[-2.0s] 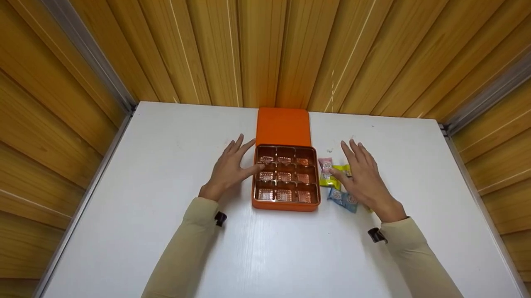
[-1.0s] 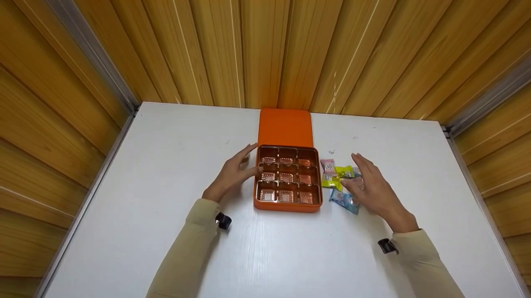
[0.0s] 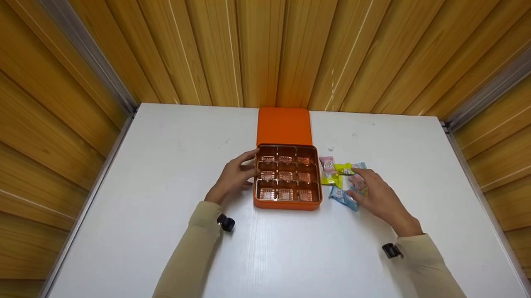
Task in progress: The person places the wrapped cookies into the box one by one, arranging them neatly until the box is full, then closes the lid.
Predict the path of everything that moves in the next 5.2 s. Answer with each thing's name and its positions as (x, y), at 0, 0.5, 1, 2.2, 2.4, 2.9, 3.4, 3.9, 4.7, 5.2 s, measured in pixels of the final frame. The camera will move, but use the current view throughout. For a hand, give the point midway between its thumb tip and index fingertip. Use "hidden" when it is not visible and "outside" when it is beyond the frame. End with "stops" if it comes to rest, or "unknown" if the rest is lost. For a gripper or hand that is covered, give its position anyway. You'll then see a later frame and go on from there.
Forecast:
blue wrapped cookie: (340, 195) (340, 195) (340, 194) (341, 194) (341, 193) (339, 190) (339, 190) (339, 189) (336, 186) (336, 182)
right hand: (355, 184) (349, 194) (342, 198) (343, 198) (344, 196) (342, 194) (343, 194) (342, 193) (342, 189) (342, 187)

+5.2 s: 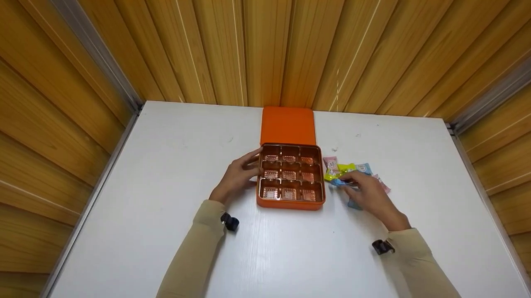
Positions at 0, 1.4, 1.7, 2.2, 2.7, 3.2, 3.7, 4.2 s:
blue wrapped cookie: (340, 182) (326, 171) (318, 169) (308, 174) (298, 175) (287, 177) (278, 182) (272, 186)
right hand: (345, 187) (334, 176) (326, 175) (315, 178) (304, 179) (293, 181) (283, 185) (276, 189)

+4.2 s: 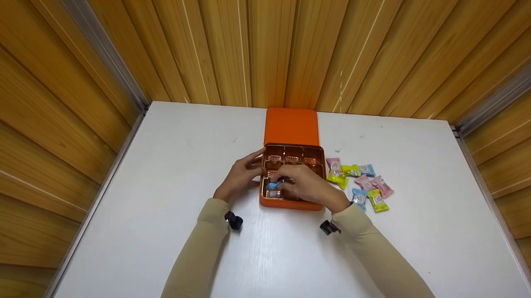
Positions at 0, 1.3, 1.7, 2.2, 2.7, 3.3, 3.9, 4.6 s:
right hand: (279, 189) (275, 193) (275, 193) (275, 193) (280, 186) (302, 179) (321, 180) (342, 183)

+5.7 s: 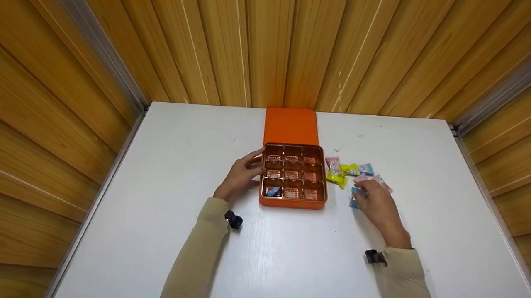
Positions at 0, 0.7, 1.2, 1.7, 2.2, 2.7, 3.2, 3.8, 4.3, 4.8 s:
blue wrapped cookie: (357, 198) (357, 197) (358, 196) (355, 193) (354, 191) (353, 193) (353, 192) (348, 184) (339, 180) (331, 179)
right hand: (360, 192) (355, 200) (359, 197) (357, 195) (360, 196) (359, 196) (360, 195) (354, 187) (345, 184) (335, 184)

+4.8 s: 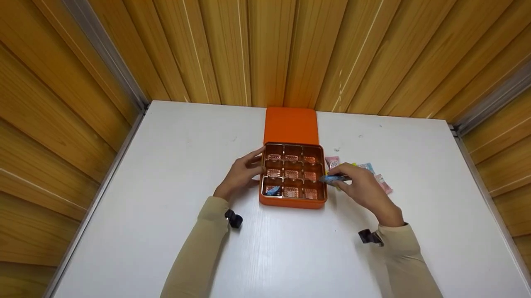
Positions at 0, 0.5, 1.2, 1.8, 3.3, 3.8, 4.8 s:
blue wrapped cookie: (331, 179) (324, 178) (312, 179) (304, 182) (294, 189) stops
right hand: (336, 183) (327, 182) (316, 183) (308, 186) (298, 193) (298, 194) (306, 187)

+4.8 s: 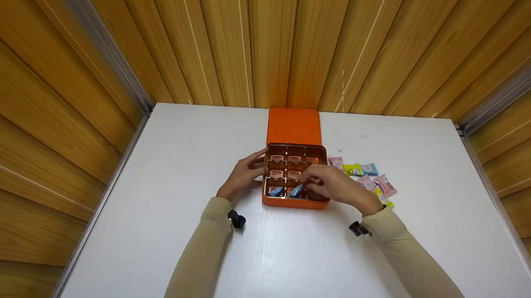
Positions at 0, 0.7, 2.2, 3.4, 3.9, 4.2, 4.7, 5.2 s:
right hand: (309, 188) (323, 181) (357, 164) (369, 173) (370, 175) (371, 174) (372, 168) (373, 168)

